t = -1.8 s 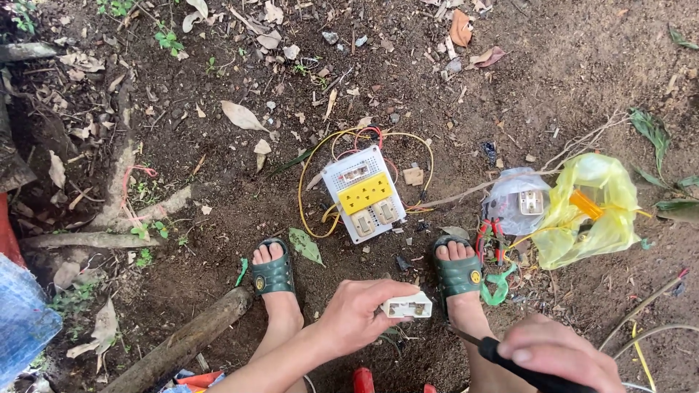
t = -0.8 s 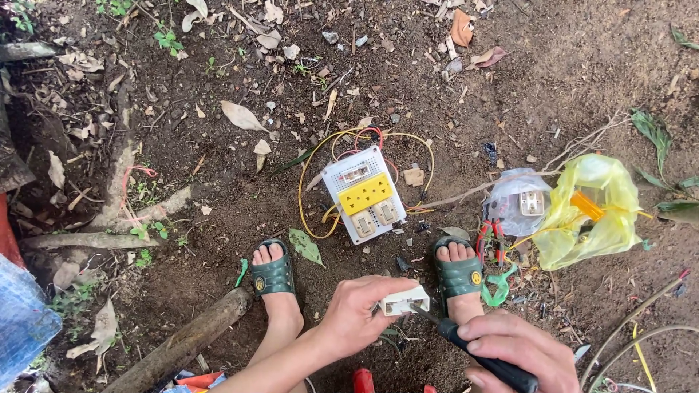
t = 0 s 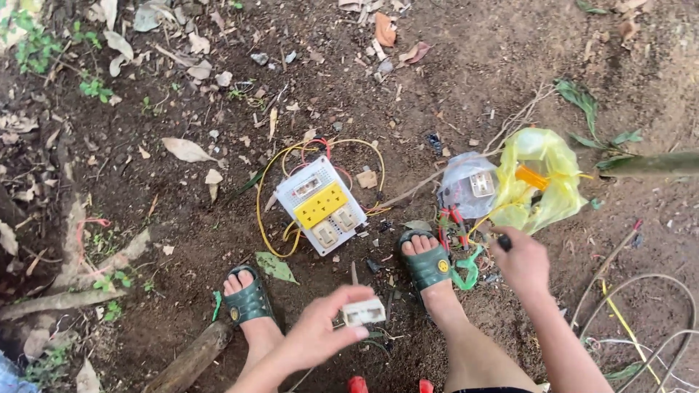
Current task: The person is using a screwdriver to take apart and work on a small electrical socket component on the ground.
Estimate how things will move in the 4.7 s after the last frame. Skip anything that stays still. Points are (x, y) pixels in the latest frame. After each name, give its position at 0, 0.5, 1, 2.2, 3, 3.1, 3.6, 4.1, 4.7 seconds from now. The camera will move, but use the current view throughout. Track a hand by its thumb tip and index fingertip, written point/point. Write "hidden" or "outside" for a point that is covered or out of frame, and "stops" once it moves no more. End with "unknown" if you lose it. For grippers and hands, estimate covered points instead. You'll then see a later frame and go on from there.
black-handled screwdriver: (503, 241) (489, 204) (496, 208) (503, 187) (482, 218) (488, 207) (488, 191) (473, 191) (399, 294)
white socket with grey cord and red wire ends: (363, 312) (379, 326) (225, 241) (208, 237) stops
square cream socket with exposed metal contacts: (482, 183) (482, 183) (485, 194) (297, 294) (315, 285) (314, 287) (312, 286) (314, 281) (337, 295)
left hand: (364, 334)/(374, 299) (376, 339)/(388, 320) (228, 246)/(223, 233) (316, 276)/(322, 274) (320, 271)/(329, 267) (319, 273)/(327, 269) (315, 274)/(323, 269) (310, 267)/(329, 262) (339, 278)/(360, 272)
right hand: (489, 240)/(493, 231) (468, 198)/(492, 185) (475, 204)/(501, 200) (488, 189)/(494, 181) (472, 216)/(475, 219) (484, 207)/(484, 205) (480, 189)/(487, 190) (455, 194)/(456, 192) (373, 299)/(366, 292)

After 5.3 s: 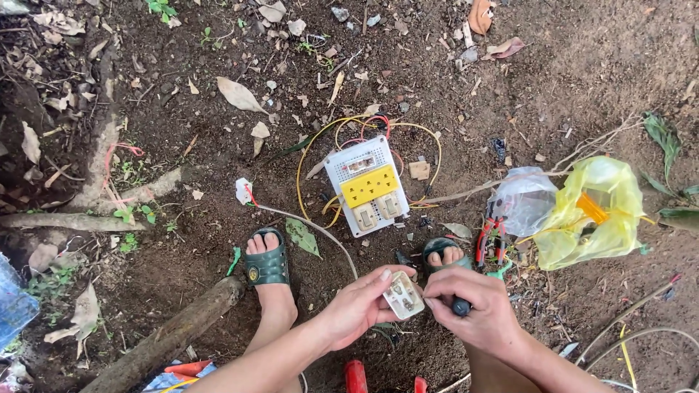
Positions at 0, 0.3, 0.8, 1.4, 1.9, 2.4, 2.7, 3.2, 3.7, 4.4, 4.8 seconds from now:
black-handled screwdriver: (459, 305) (487, 289) (532, 214) (561, 238) (482, 326) (460, 329) (450, 324) (453, 330) (451, 333) (422, 319) (406, 322)
square cream socket with exposed metal contacts: (403, 296) (404, 298) (411, 300) (412, 306) (406, 295) (408, 297) (403, 294) (403, 299) (399, 291) (376, 298) (363, 294)
left hand: (392, 273)/(415, 273) (393, 277)/(416, 277) (408, 322)/(420, 276) (409, 326)/(423, 284) (404, 316)/(415, 274) (406, 320)/(416, 277) (405, 317)/(412, 278) (403, 321)/(414, 276) (397, 310)/(410, 265) (390, 323)/(395, 292) (382, 318)/(382, 286)
right hand: (425, 299)/(425, 295) (457, 288)/(453, 278) (522, 216)/(522, 211) (538, 239)/(544, 233) (491, 345)/(482, 327) (459, 355)/(455, 335) (451, 346)/(449, 318) (452, 352)/(453, 331) (452, 382)/(446, 324) (421, 329)/(408, 306) (434, 325)/(403, 300)

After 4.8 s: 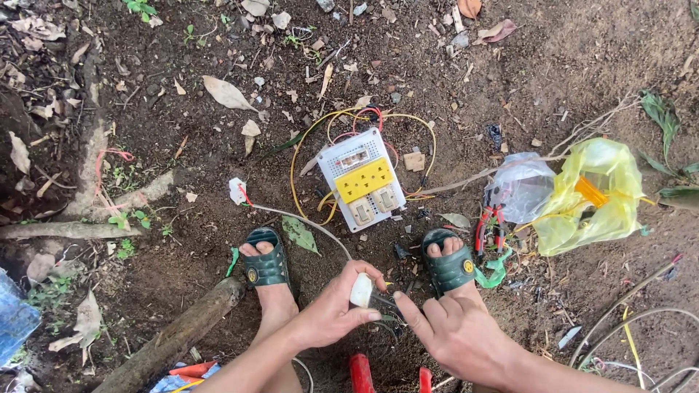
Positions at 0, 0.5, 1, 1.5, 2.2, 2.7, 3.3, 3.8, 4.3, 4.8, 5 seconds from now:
black-handled screwdriver: (406, 316) (414, 312) (422, 295) (420, 306) (423, 322) (423, 319) (426, 317) (423, 307) (398, 304) (410, 310) (398, 306)
square cream socket with exposed metal contacts: (362, 290) (367, 292) (363, 277) (370, 278) (378, 289) (374, 286) (374, 286) (368, 280) (356, 276) stops
left hand: (381, 314)/(380, 282) (386, 313)/(386, 283) (374, 299)/(374, 261) (370, 290)/(382, 263) (376, 296)/(393, 272) (372, 294)/(387, 269) (374, 296)/(388, 270) (373, 300)/(388, 273) (366, 276)/(374, 274) (374, 275)/(380, 267) (375, 275)/(376, 272)
right hand: (434, 317)/(402, 294) (409, 319)/(391, 306) (430, 316)/(439, 299) (438, 329)/(427, 302) (448, 367)/(452, 333) (448, 375)/(447, 329) (452, 358)/(462, 336) (428, 323)/(415, 297) (399, 321)/(397, 289) (405, 304)/(381, 284) (387, 313)/(370, 310)

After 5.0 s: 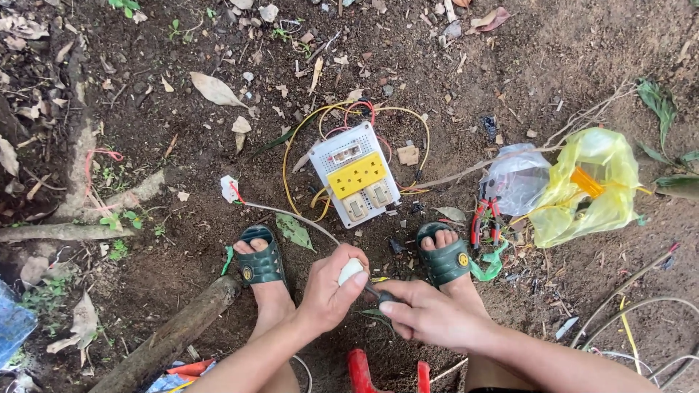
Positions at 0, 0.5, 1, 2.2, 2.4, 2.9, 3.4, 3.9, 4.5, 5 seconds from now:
black-handled screwdriver: (390, 302) (384, 279) (371, 277) (388, 289) (391, 302) (387, 306) (386, 299) (388, 296) (393, 309) (395, 304)
square cream socket with exposed metal contacts: (351, 272) (330, 249) (322, 253) (355, 265) (360, 268) (362, 270) (365, 271) (367, 273) stops
left hand: (364, 272)/(367, 269) (337, 248)/(351, 239) (327, 251)/(342, 245) (341, 235)/(362, 249) (345, 237)/(369, 253) (347, 237)/(373, 252) (351, 237)/(377, 255) (354, 238)/(381, 257) (359, 242)/(384, 262) (359, 243)/(385, 263)
right hand: (378, 310)/(362, 306) (390, 282)/(381, 243) (404, 280)/(369, 255) (412, 317)/(402, 299) (411, 349)/(424, 302) (396, 354)/(409, 321) (402, 338)/(398, 311) (421, 335)/(401, 321) (421, 343)/(416, 314) (432, 333)/(407, 313)

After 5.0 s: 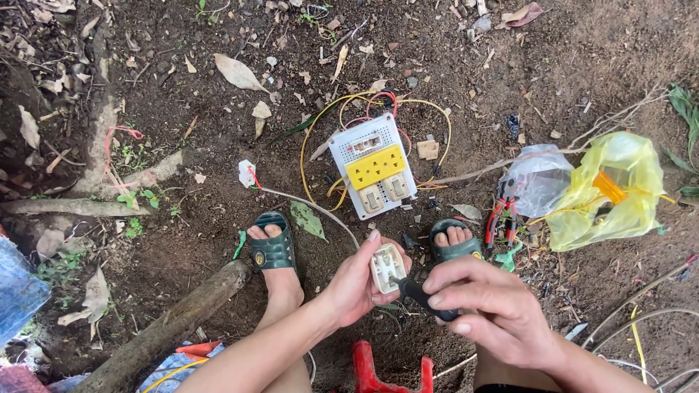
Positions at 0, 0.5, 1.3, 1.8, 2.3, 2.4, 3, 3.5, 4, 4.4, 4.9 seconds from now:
black-handled screwdriver: (419, 295) (425, 296) (424, 301) (425, 302) (426, 302) (424, 301) (426, 295) (426, 279) (413, 253) (391, 199) (397, 192)
square cream socket with exposed metal contacts: (388, 269) (390, 270) (394, 273) (393, 275) (393, 274) (393, 274) (393, 271) (384, 260) (369, 239) (352, 179) (354, 183)
left hand: (378, 234)/(404, 255) (381, 234)/(404, 257) (387, 237)/(410, 262) (388, 240)/(411, 266) (387, 238)/(407, 264) (387, 239)/(408, 263) (386, 237)/(409, 260) (375, 230)/(397, 246) (362, 219)/(375, 222) (363, 171)/(365, 171) (351, 167)/(355, 172)
right hand: (457, 326)/(430, 305) (447, 351)/(438, 284) (453, 338)/(434, 311) (446, 347)/(457, 299) (448, 344)/(452, 313) (454, 333)/(438, 313) (445, 342)/(451, 298) (436, 306)/(426, 266) (428, 261)/(422, 249) (398, 204)/(397, 188) (406, 201)/(404, 189)

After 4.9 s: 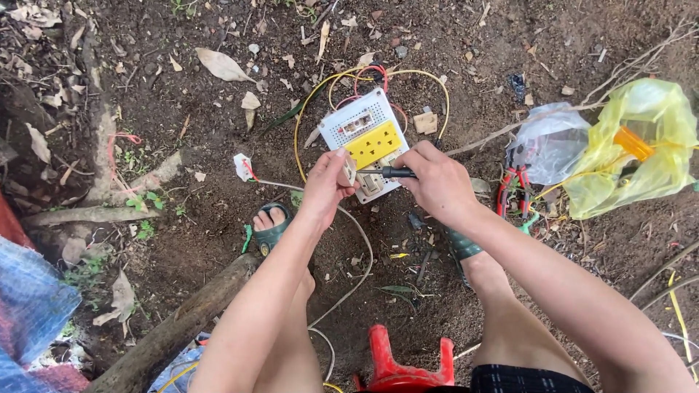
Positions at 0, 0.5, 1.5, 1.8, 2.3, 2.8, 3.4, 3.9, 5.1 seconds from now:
black-handled screwdriver: (393, 172) (415, 163) (390, 162) (365, 149) (359, 155) (367, 152) (386, 224) (400, 257) (400, 284)
square cream socket with exposed metal contacts: (348, 167) (358, 158) (304, 195) (313, 216) (331, 228) (307, 234) (312, 233) (345, 248) (350, 261)
left hand: (343, 151)/(349, 155) (375, 167)/(361, 141) (276, 173)/(314, 180) (284, 188)/(328, 196) (313, 208)/(343, 204) (287, 213)/(326, 201) (309, 222)/(325, 203) (344, 246)/(360, 223) (345, 263)/(363, 240)
right hand: (404, 181)/(400, 168) (418, 174)/(418, 156) (382, 176)/(380, 159) (369, 153)/(363, 146) (366, 164)/(370, 151) (367, 163)/(364, 148) (362, 242)/(353, 233) (363, 284)/(361, 256) (374, 282)/(371, 262)

